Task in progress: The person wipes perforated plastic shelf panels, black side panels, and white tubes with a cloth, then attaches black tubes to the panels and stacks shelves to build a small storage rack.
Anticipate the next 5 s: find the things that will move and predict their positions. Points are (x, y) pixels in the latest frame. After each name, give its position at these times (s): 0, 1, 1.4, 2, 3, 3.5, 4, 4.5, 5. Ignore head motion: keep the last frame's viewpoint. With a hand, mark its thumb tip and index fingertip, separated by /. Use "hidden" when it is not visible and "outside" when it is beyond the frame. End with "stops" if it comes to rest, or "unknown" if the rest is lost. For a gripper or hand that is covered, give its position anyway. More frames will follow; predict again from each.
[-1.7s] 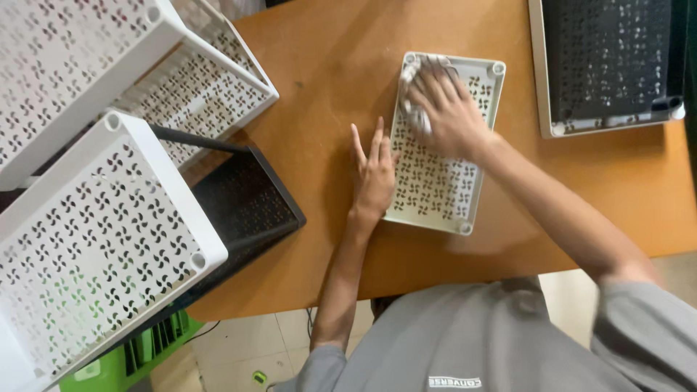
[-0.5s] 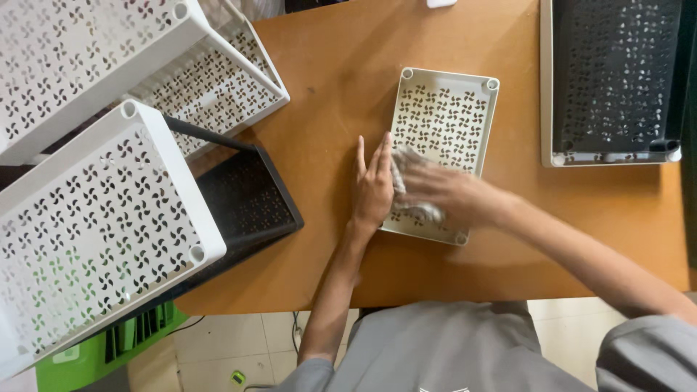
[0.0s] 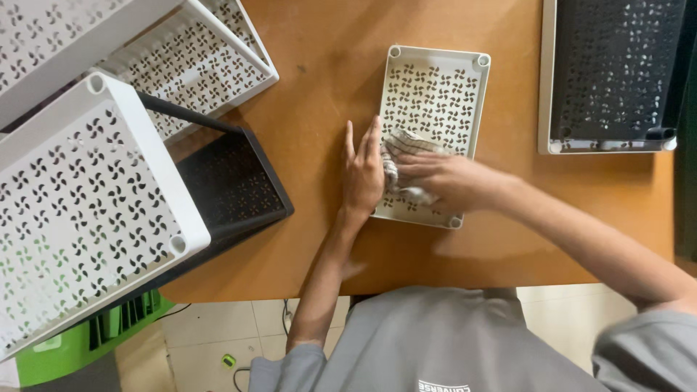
checked cloth: (407, 163) (423, 187) (399, 184) (398, 180) (419, 131) (396, 156) (406, 83) (399, 142) (396, 190)
right hand: (426, 195)/(396, 172) (433, 223)/(415, 183) (427, 208)/(389, 183) (422, 211)/(393, 184) (432, 168)/(409, 131) (412, 168)/(401, 155) (402, 130)/(392, 82) (419, 167)/(394, 142) (403, 223)/(388, 196)

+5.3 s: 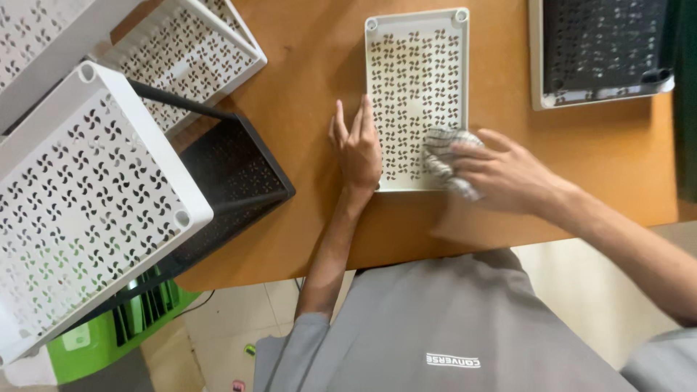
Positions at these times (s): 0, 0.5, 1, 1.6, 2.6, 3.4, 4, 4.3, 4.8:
checked cloth: (449, 157) (449, 35) (408, 19) (438, 162) (533, 152) (591, 166) stops
white perforated tray: (417, 103) (418, 109) (417, 116) (421, 105) (404, 88) (425, 124) (432, 130) stops
black perforated tray: (607, 39) (607, 39) (607, 39) (607, 39) (607, 39) outside (499, 45) (444, 7) outside
left hand: (367, 128)/(363, 96) (367, 131)/(368, 99) (365, 140)/(365, 100) (373, 129)/(372, 94) (349, 80)/(373, 45) (389, 91)/(422, 71) (395, 110)/(388, 99) (366, 97)/(367, 88) (374, 83)/(368, 79)
right hand: (463, 198)/(446, 176) (447, 70)/(453, 53) (408, 69)/(397, 45) (445, 195)/(427, 174) (529, 148)/(546, 121) (591, 99)/(583, 94) (544, 126)/(543, 111) (522, 52)/(513, 47) (562, 51)/(581, 34)

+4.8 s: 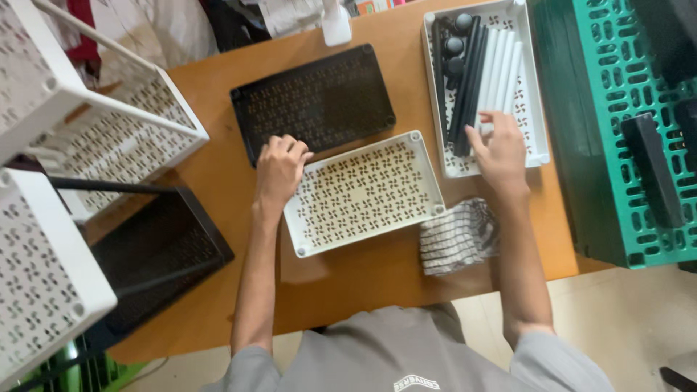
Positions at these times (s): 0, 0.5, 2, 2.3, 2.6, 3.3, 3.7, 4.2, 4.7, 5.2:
black perforated tray: (314, 103) (319, 149) stops
black tube: (476, 87) (477, 71) (410, 154) (416, 189) (452, 132) (379, 59) (384, 61) stops
black tube: (467, 82) (469, 72) (324, 164) (328, 199) (332, 210) (332, 202) (300, 177) (293, 143) (250, 93) (228, 97)
black tube: (461, 85) (466, 78) (329, 146) (331, 177) (319, 216) (307, 201) (274, 191) (254, 175) (168, 229) (171, 212)
left hand: (311, 154)/(305, 151) (338, 186)/(333, 177) (326, 168)/(329, 152) (326, 202)/(332, 187) (328, 210)/(338, 200) (332, 210)/(340, 195) (321, 183)/(310, 167) (300, 166)/(288, 150) (231, 193)/(243, 189) (257, 184)/(271, 176)
right hand: (467, 128)/(481, 114) (456, 118)/(481, 117) (421, 184)/(419, 187) (428, 218)/(422, 219) (428, 149)/(427, 141) (385, 85)/(377, 83) (389, 88)/(379, 80) (335, 133)/(334, 103) (268, 98)/(263, 100) (247, 104)/(246, 102)

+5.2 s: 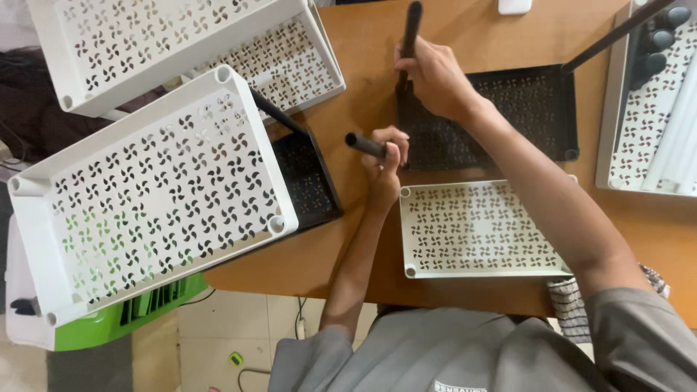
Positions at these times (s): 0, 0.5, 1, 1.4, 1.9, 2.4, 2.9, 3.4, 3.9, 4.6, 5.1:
black perforated tray: (489, 118) (489, 118) (489, 118) (489, 118) (489, 118) (489, 118) (489, 118) (489, 118) (493, 131) (511, 133) (506, 116)
black tube: (616, 34) (616, 34) (616, 34) (616, 34) (616, 34) (616, 34) (616, 34) (616, 34) (598, 58) (594, 54) (579, 50)
black tube: (409, 44) (405, 49) (396, 45) (399, 45) (399, 45) (399, 45) (399, 45) (399, 45) (404, 60) (420, 54) (419, 45)
black tube: (375, 148) (415, 161) (396, 152) (372, 153) (361, 153) (364, 155) (368, 167) (372, 155) (379, 84) (403, 53) (399, 48)
black tube: (625, 93) (625, 93) (625, 93) (625, 93) (633, 83) (679, 125) (640, 151) (637, 147) (660, 91) (651, 56) (630, 46)
left hand: (394, 145)/(404, 141) (430, 154)/(421, 163) (417, 142)/(408, 157) (398, 137)/(393, 150) (389, 136)/(386, 153) (392, 138)/(389, 155) (396, 145)/(392, 162) (399, 141)/(400, 152) (398, 165)/(382, 150) (410, 153)/(387, 129) (410, 129)/(388, 111)
right hand: (406, 57)/(404, 55) (376, 59)/(396, 80) (382, 60)/(393, 71) (591, 91)/(596, 84) (611, 112)/(628, 107) (602, 140)/(601, 134) (588, 152)/(579, 150) (578, 157)/(580, 148) (583, 151)/(596, 134) (622, 104)/(642, 73) (628, 73)/(625, 68)

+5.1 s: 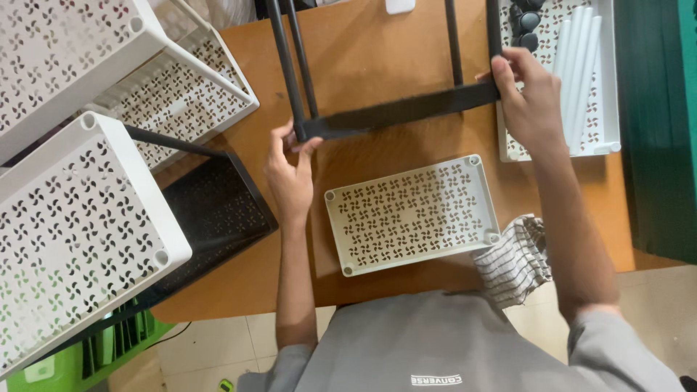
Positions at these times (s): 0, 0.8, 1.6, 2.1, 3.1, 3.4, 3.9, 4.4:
black perforated tray: (399, 112) (399, 97) (387, 100) (387, 104) (389, 103) (385, 105) (385, 105) (400, 93)
black tube: (453, 41) (440, 20) (434, 8) (437, 15) (442, 14) (443, 14) (441, 15) (449, 18)
black tube: (286, 63) (283, 42) (275, 32) (276, 37) (280, 32) (279, 31) (273, 39) (284, 37)
black tube: (494, 33) (482, 15) (469, 4) (472, 13) (479, 16) (477, 17) (474, 17) (485, 13)
black caster wheel: hidden (543, 51) (508, 87) (509, 86) (506, 88) (510, 85) (509, 81) (492, 91)
left hand: (320, 136)/(297, 123) (327, 133)/(280, 112) (470, 77)/(490, 16) (469, 82)/(492, 19) (499, 109)/(470, 59) (491, 107)/(470, 55) (484, 108)/(467, 58) (451, 105)/(445, 64)
right hand: (497, 57)/(497, 52) (528, 56)/(544, 44) (488, 89)/(506, 70) (497, 81)/(513, 85) (489, 110)/(506, 73) (489, 106)/(493, 61) (491, 101)/(493, 67) (522, 43)/(522, 12)

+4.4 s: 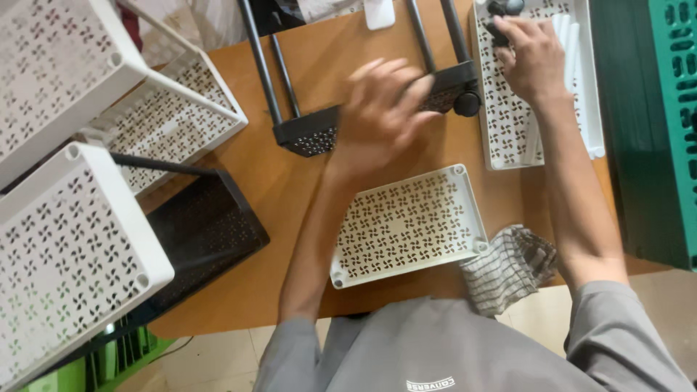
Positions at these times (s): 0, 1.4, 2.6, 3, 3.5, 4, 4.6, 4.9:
black perforated tray: (378, 109) (411, 100) (424, 84) (408, 90) (387, 104) (372, 118) (372, 123) (371, 125)
black tube: (420, 36) (416, 57) (421, 43) (415, 27) (407, 17) (408, 13) (433, 30) (433, 34)
black tube: (285, 75) (283, 97) (289, 90) (287, 90) (283, 89) (284, 86) (295, 71) (297, 70)
black tube: (261, 61) (299, 87) (316, 78) (290, 73) (260, 65) (258, 65) (269, 48) (269, 53)
black tube: (454, 29) hidden hidden (478, 5) outside outside (459, 13) (459, 25)
black caster wheel: (467, 103) (495, 79) (514, 53) (502, 59) (489, 70) (486, 92) (485, 124) (485, 125)
black caster wheel: (501, 33) (337, 174) (350, 171) (338, 170) (325, 172) (315, 174) (308, 162) (308, 163)
left hand: (429, 118)/(419, 80) (321, 151)/(316, 134) (346, 150)/(338, 140) (332, 152)/(323, 135) (326, 145)/(272, 130) (452, 93)/(466, 18) (467, 155)/(485, 34) (476, 151)/(473, 56)
right hand: (504, 52)/(501, 22) (333, 184)/(341, 164) (352, 168)/(348, 162) (374, 159)/(373, 151) (472, 82)/(487, 50) (481, 106)/(498, 55) (463, 139)/(466, 80) (467, 134)/(468, 83)

